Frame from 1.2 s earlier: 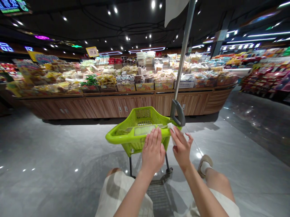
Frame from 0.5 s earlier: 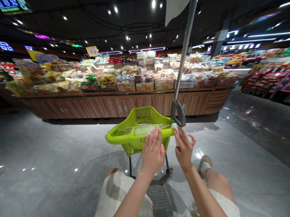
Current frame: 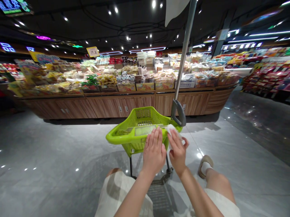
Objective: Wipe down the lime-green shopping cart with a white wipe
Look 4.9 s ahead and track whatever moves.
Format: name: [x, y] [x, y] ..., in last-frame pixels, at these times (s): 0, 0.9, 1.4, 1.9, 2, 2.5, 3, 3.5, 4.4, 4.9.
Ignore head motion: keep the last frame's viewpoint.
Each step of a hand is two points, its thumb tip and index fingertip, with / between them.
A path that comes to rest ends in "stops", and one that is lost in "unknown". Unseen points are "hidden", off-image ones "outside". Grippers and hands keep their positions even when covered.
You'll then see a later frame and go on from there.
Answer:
lime-green shopping cart: [144, 128] [144, 128] [144, 128] [143, 129] [145, 128] [153, 135] [157, 144] [156, 149] [155, 143] [155, 141]
white wipe: [171, 128] [175, 130] [181, 125] [157, 153] [157, 151] [148, 149] [152, 152] [139, 159] [161, 152] [145, 150]
left hand: [161, 145]/[162, 129] [161, 145]/[161, 129] [159, 146]/[160, 131] [126, 141]/[132, 133] [122, 144]/[130, 136] [116, 148]/[114, 140] [141, 163]/[144, 146] [138, 164]/[139, 147] [134, 161]/[138, 146] [137, 156]/[141, 142]
right hand: [174, 146]/[168, 133] [177, 149]/[171, 136] [183, 127]/[179, 120] [159, 156]/[153, 144] [161, 154]/[155, 143] [150, 154]/[141, 143] [160, 161]/[150, 149] [144, 164]/[138, 149] [166, 161]/[158, 148] [145, 159]/[138, 144]

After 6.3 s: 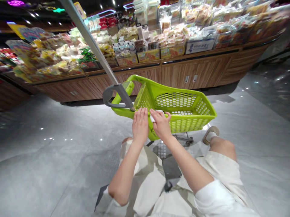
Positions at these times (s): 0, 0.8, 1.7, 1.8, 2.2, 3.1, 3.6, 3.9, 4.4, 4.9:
white wipe: [155, 115] [158, 131] [150, 116] [150, 115] [167, 117] [150, 115] [158, 116] [161, 116] [148, 116] [165, 117]
left hand: [147, 120]/[147, 108] [154, 129]/[154, 130] [143, 123]/[145, 110] stops
right hand: [155, 121]/[149, 111] [160, 135]/[158, 129] [153, 119]/[144, 108] [157, 124]/[148, 112] [170, 124]/[165, 111] [156, 124]/[146, 110] [164, 124]/[157, 111] [169, 126]/[160, 113] [154, 124]/[145, 112] [169, 125]/[163, 112]

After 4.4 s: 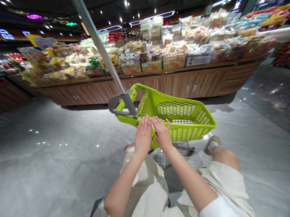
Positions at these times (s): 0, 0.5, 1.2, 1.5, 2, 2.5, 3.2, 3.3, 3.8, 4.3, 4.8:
white wipe: [152, 122] [169, 125] [168, 125] [161, 124] [153, 126] [174, 125] [164, 125] [153, 122] [169, 124] [182, 127] [157, 124]
right hand: [158, 131]/[150, 119] [173, 132]/[167, 119] [172, 133]/[167, 119] [169, 135]/[160, 121] [157, 131]/[150, 118] [179, 132]/[173, 120] [169, 132]/[162, 119] [157, 130]/[150, 119] [174, 132]/[167, 120] [187, 135]/[180, 123] [163, 131]/[157, 120]

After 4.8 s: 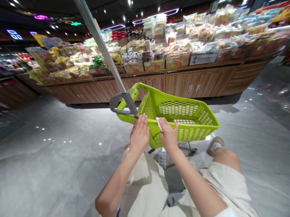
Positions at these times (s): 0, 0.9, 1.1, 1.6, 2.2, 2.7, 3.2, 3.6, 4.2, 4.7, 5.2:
white wipe: [159, 124] [149, 124] [164, 124] [154, 123] [180, 126] [178, 125] [151, 121] [190, 127] [187, 126] [158, 123] [158, 123]
right hand: [165, 131]/[158, 119] [151, 128]/[145, 117] [172, 134]/[164, 120] [159, 130]/[153, 118] [183, 133]/[178, 120] [186, 135]/[179, 122] [156, 131]/[148, 118] [192, 135]/[188, 123] [192, 137]/[185, 123] [164, 133]/[155, 120] [162, 129]/[155, 119]

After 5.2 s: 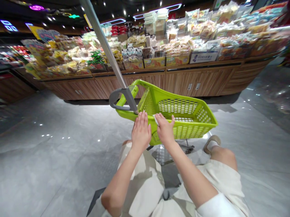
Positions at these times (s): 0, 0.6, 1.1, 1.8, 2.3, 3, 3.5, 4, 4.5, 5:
lime-green shopping cart: [165, 115] [165, 114] [164, 115] [163, 115] [164, 116] [160, 115] [155, 115] stops
white wipe: [156, 119] [172, 122] [177, 123] [176, 124] [185, 125] [175, 123] [177, 124] [198, 127] [190, 126] [173, 123]
left hand: [149, 125]/[148, 113] [150, 125]/[148, 112] [148, 126]/[146, 113] [145, 127]/[143, 114] [174, 133]/[176, 119] [168, 133]/[171, 119] [167, 134]/[169, 120] [166, 134]/[168, 120] [170, 131]/[169, 119] [169, 131]/[169, 120]
right hand: [161, 125]/[154, 115] [175, 128]/[170, 116] [183, 133]/[177, 120] [182, 134]/[174, 121] [192, 135]/[185, 123] [180, 133]/[174, 120] [181, 132]/[176, 120] [201, 135]/[199, 122] [195, 136]/[190, 123] [178, 133]/[172, 121]

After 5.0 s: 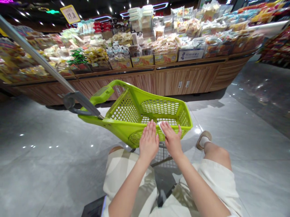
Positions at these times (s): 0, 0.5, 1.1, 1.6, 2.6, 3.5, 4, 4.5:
white wipe: [161, 126] [173, 127] [184, 128] [183, 127] [156, 125] [183, 128] [164, 127] [163, 127]
right hand: [167, 136]/[159, 123] [176, 133]/[170, 123] [187, 136]/[182, 124] [189, 137]/[183, 125] [161, 135]/[154, 124] [189, 138]/[182, 125] [171, 136]/[163, 125] [167, 136]/[161, 124]

